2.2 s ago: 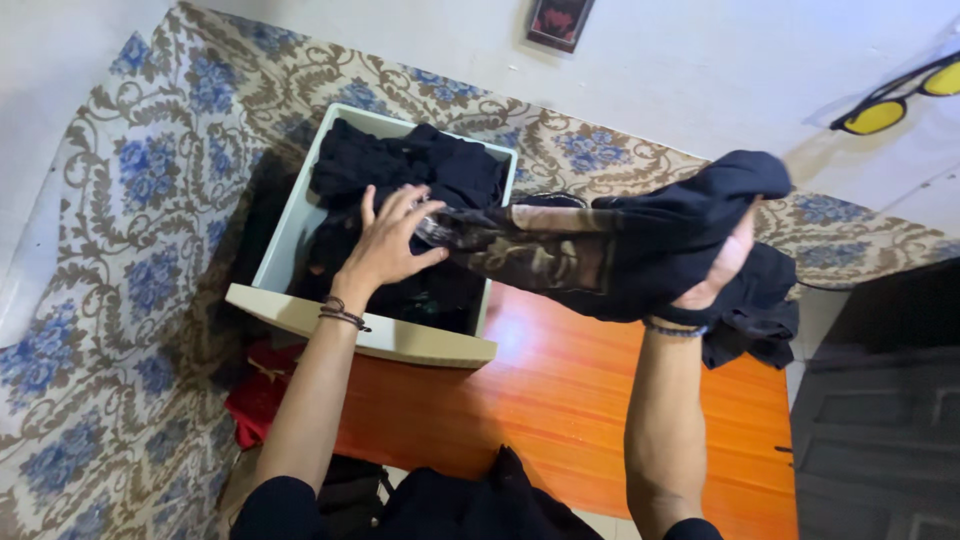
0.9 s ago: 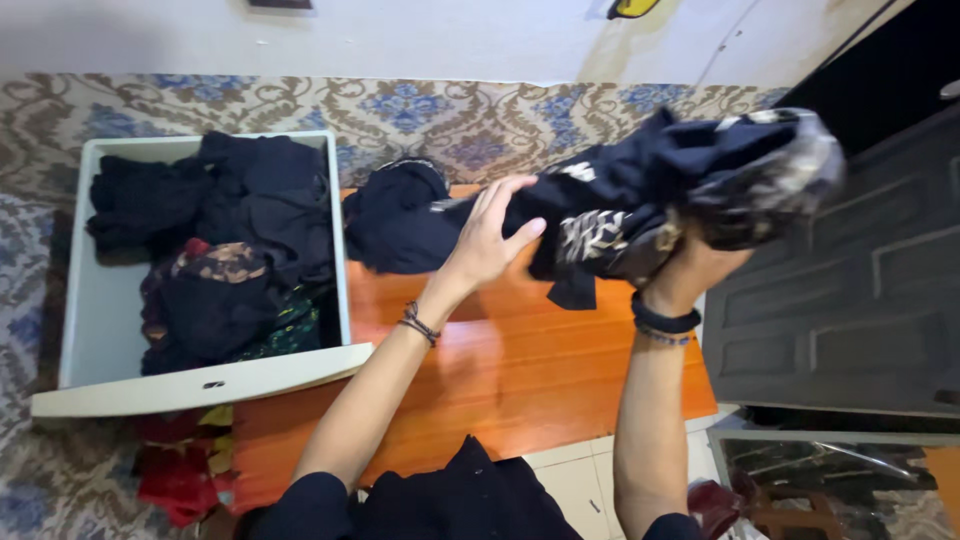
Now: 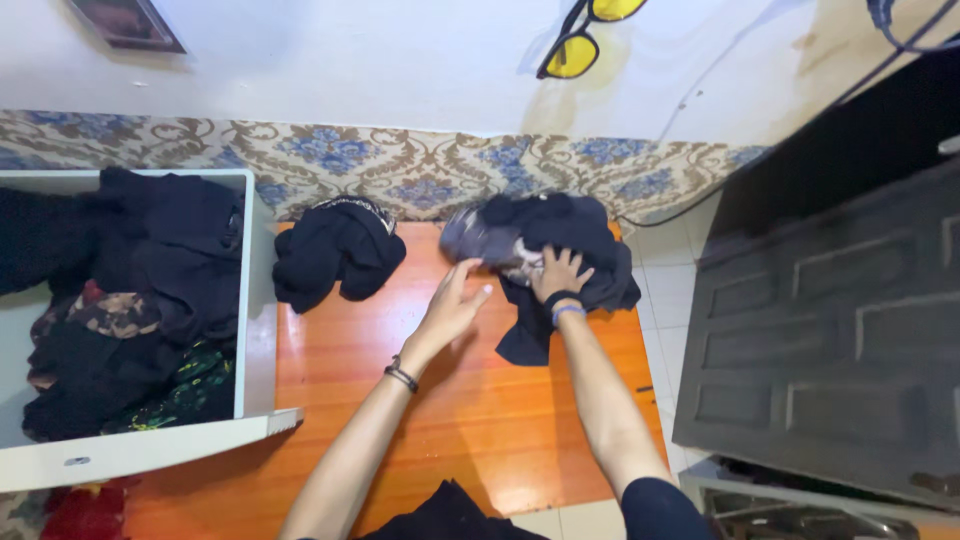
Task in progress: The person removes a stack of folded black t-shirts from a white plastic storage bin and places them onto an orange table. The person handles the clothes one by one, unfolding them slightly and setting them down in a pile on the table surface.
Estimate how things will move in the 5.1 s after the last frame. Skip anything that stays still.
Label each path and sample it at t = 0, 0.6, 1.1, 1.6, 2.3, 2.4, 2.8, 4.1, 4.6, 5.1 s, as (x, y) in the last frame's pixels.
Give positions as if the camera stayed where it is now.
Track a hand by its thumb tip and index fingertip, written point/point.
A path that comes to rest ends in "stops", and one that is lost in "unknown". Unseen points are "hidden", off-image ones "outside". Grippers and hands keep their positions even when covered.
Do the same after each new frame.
black garment with tan and red blotches: (98, 345) (98, 345) (98, 345) (98, 345) (98, 345) (98, 345) (67, 358) outside outside (122, 236)
left hand: (488, 289)/(479, 261) (499, 281)/(463, 255) (531, 274)/(503, 249) (522, 294)/(501, 256) (346, 337)/(347, 321) (287, 345)/(292, 343) (148, 352)/(90, 317) outside (18, 323)/outside (13, 198)/(26, 168)
right hand: (529, 272)/(547, 245) (537, 279)/(560, 248) (546, 278)/(571, 243) (549, 278)/(570, 243) (430, 311)/(447, 265) (394, 322)/(411, 275) (286, 345)/(289, 294) outside outside (253, 208)/(249, 209)

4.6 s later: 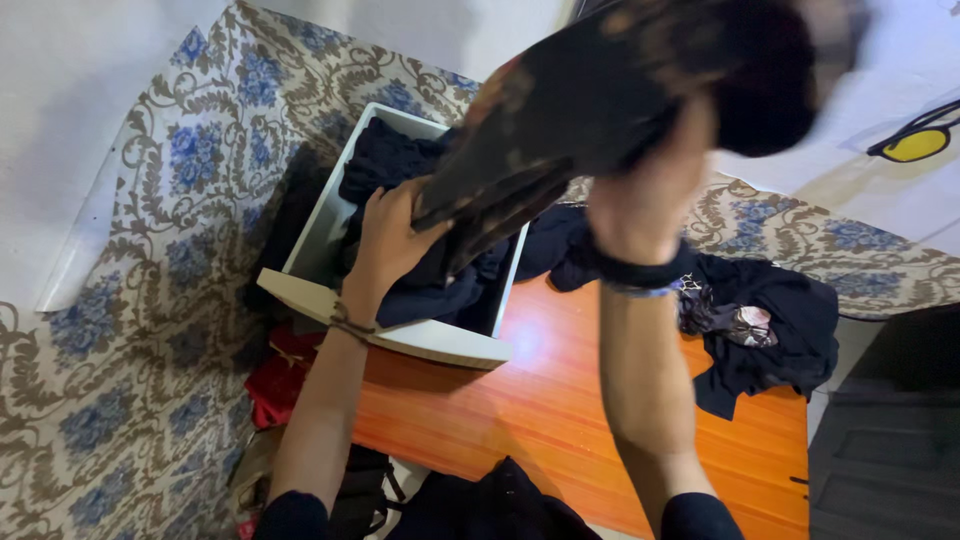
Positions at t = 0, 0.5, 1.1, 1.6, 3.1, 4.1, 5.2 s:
black garment with tan and red blotches: (615, 105) (611, 188) (668, 205) (563, 259) (570, 249) stops
plain charcoal t-shirt: hidden hidden hidden hidden hidden (475, 257) (460, 290)
black t-shirt with white star logo: hidden hidden hidden hidden (408, 255) (424, 235) (413, 247)
left hand: (450, 220)/(437, 178) (546, 139)/(554, 121) (658, 199)/(644, 147) (551, 270)/(550, 240) (404, 297)/(404, 285) (429, 227)/(405, 215) (402, 246)/(393, 249)
right hand: (698, 89)/(665, 46) (678, 199)/(661, 198) (690, 207)/(687, 204) (559, 280)/(582, 257) (485, 230)/(497, 192) (447, 312)/(428, 299) (438, 297)/(440, 288)

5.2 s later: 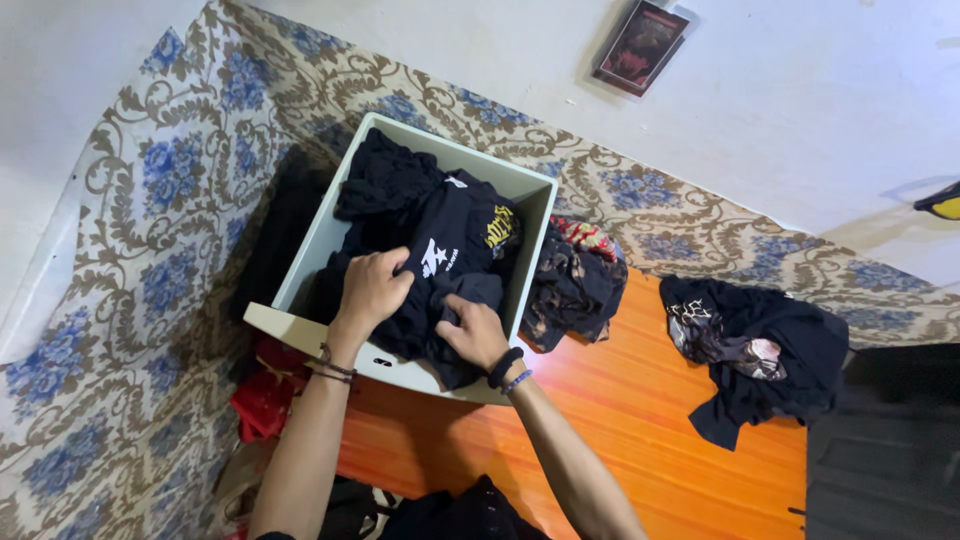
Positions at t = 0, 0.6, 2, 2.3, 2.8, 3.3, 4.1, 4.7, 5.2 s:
plain charcoal t-shirt: (468, 315) (539, 298) outside (860, 260) (641, 292) (641, 288) (664, 253) (587, 256) (654, 266)
black t-shirt with white star logo: (420, 270) (421, 261) (495, 301) (490, 295) (489, 288) (490, 284) (486, 289) (487, 286) (593, 304)
left hand: (407, 269)/(397, 271) (390, 251)/(386, 251) (497, 276)/(484, 284) (510, 306)/(490, 301) (500, 298)/(479, 294) (484, 292)/(467, 295) (482, 294)/(463, 298) (478, 290)/(462, 296) (588, 247)/(557, 262)
right hand: (444, 323)/(446, 312) (614, 288)/(581, 246) outside outside (632, 311)/(650, 291) (615, 309)/(630, 294) (671, 246)/(667, 249) (564, 284)/(572, 281) (577, 303)/(594, 230)

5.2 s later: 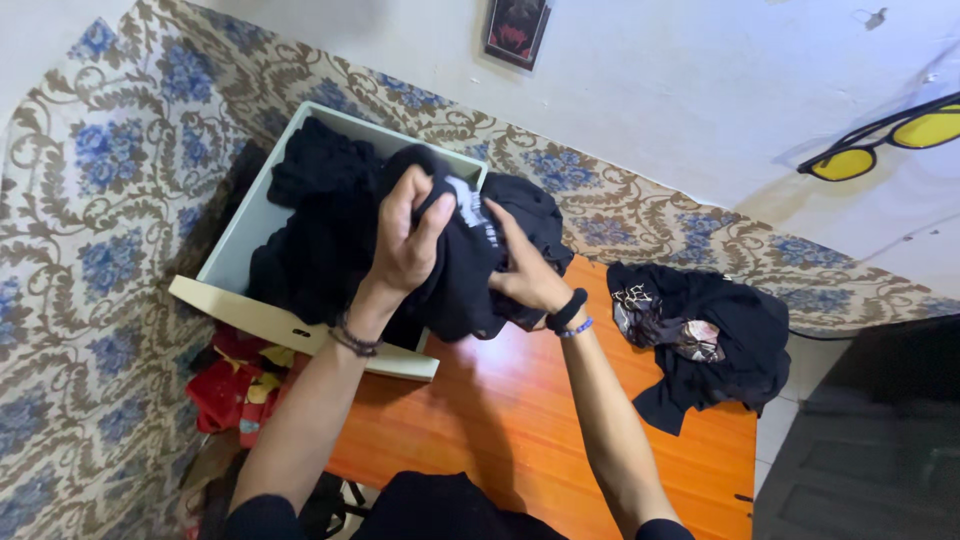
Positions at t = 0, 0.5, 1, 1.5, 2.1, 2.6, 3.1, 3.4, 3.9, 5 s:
black t-shirt with white star logo: (450, 247) (526, 306) (712, 199) (592, 215) (533, 243) (522, 247) (507, 230) stops
black t-shirt with cream and yellow graphic: (303, 262) (303, 262) (303, 262) (303, 262) (303, 262) (303, 262) (303, 262) (299, 280) (319, 258) (439, 246)
left hand: (446, 197)/(423, 214) (542, 191)/(523, 193) (544, 202)/(546, 162) (514, 250)/(506, 224) (507, 289)/(490, 255) (501, 300)/(481, 266) (439, 276)/(435, 252) (363, 292)/(331, 251) (368, 241)/(346, 213) (380, 194)/(378, 178)
right hand: (479, 272)/(489, 202) (578, 299)/(547, 244) (775, 201)/(782, 177) (604, 210)/(631, 190) (522, 253)/(539, 234) (494, 274)/(519, 244) (511, 257)/(553, 224) (503, 263)/(542, 234) (476, 272)/(506, 236) (591, 248)/(606, 236)

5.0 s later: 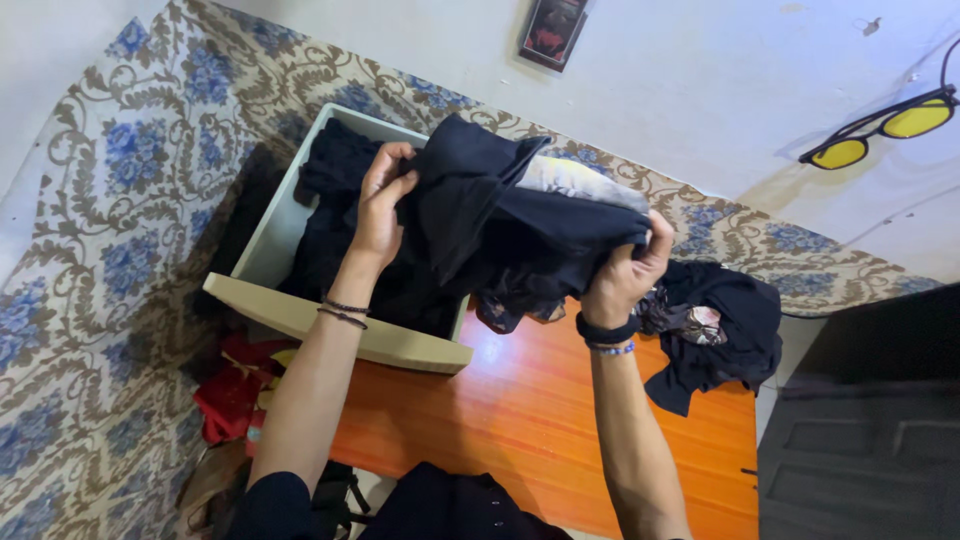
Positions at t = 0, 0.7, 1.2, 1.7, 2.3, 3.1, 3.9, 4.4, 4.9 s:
black t-shirt with cream and yellow graphic: (525, 210) (712, 216) (668, 168) (547, 238) (545, 245) (512, 303) stops
black t-shirt with yellow gothic lettering: (432, 201) (432, 201) (432, 201) (432, 201) (432, 201) (428, 214) (523, 157) (596, 201) (693, 219)
left hand: (413, 177)/(412, 160) (521, 158)/(511, 156) (543, 173)/(543, 145) (536, 256)/(515, 223) (529, 247)/(508, 241) (430, 224)/(431, 224) (497, 105)/(498, 101) (573, 147)/(577, 136) (616, 246)/(618, 220)
right hand: (626, 226)/(639, 215) (878, 213)/(877, 175) (792, 151)/(824, 131) (522, 267)/(547, 243) (517, 271)/(552, 234) (536, 281)/(565, 252) (513, 239)/(546, 202) (652, 201)/(647, 169) (771, 208)/(733, 167)

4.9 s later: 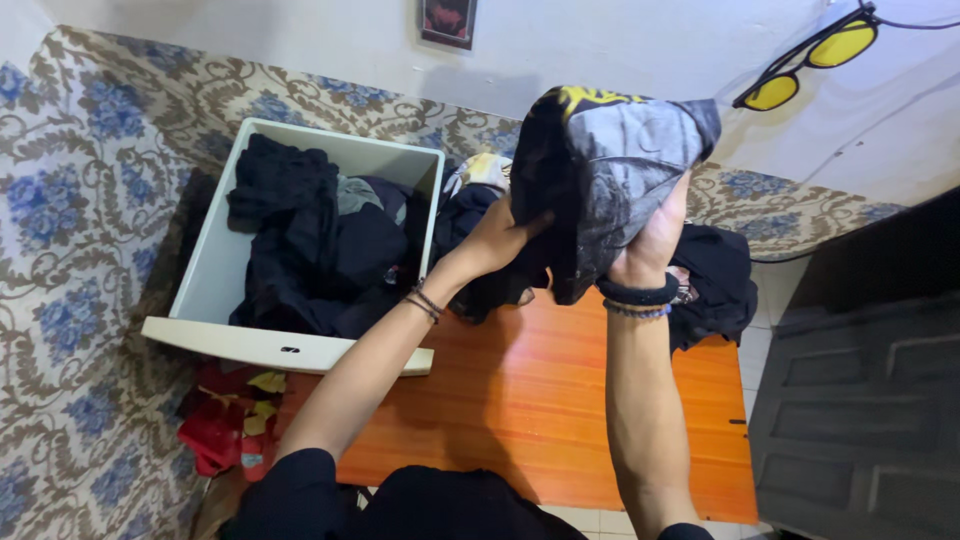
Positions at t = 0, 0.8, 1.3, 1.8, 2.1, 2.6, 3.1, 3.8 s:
black t-shirt with yellow gothic lettering: (607, 180) (514, 205) (500, 203) (489, 217) (484, 207) stops
crumpled bundle of black shirts: (282, 183) (282, 183) (282, 183) (282, 183) (282, 183) (282, 183) (288, 202) (308, 138)
left hand: (553, 218)/(554, 191) (502, 208)/(488, 174) (484, 218)/(467, 201) (476, 227)/(461, 211) (478, 233)/(462, 214) (356, 209)/(347, 192) (309, 238)/(279, 207) (313, 169)/(285, 142)
right hand: (690, 153)/(646, 117) (523, 254)/(526, 249) (498, 222)/(526, 190) (477, 233)/(501, 201) (477, 234)/(504, 199) (501, 234)/(535, 202) (487, 248)/(519, 213) (468, 231)/(500, 188)

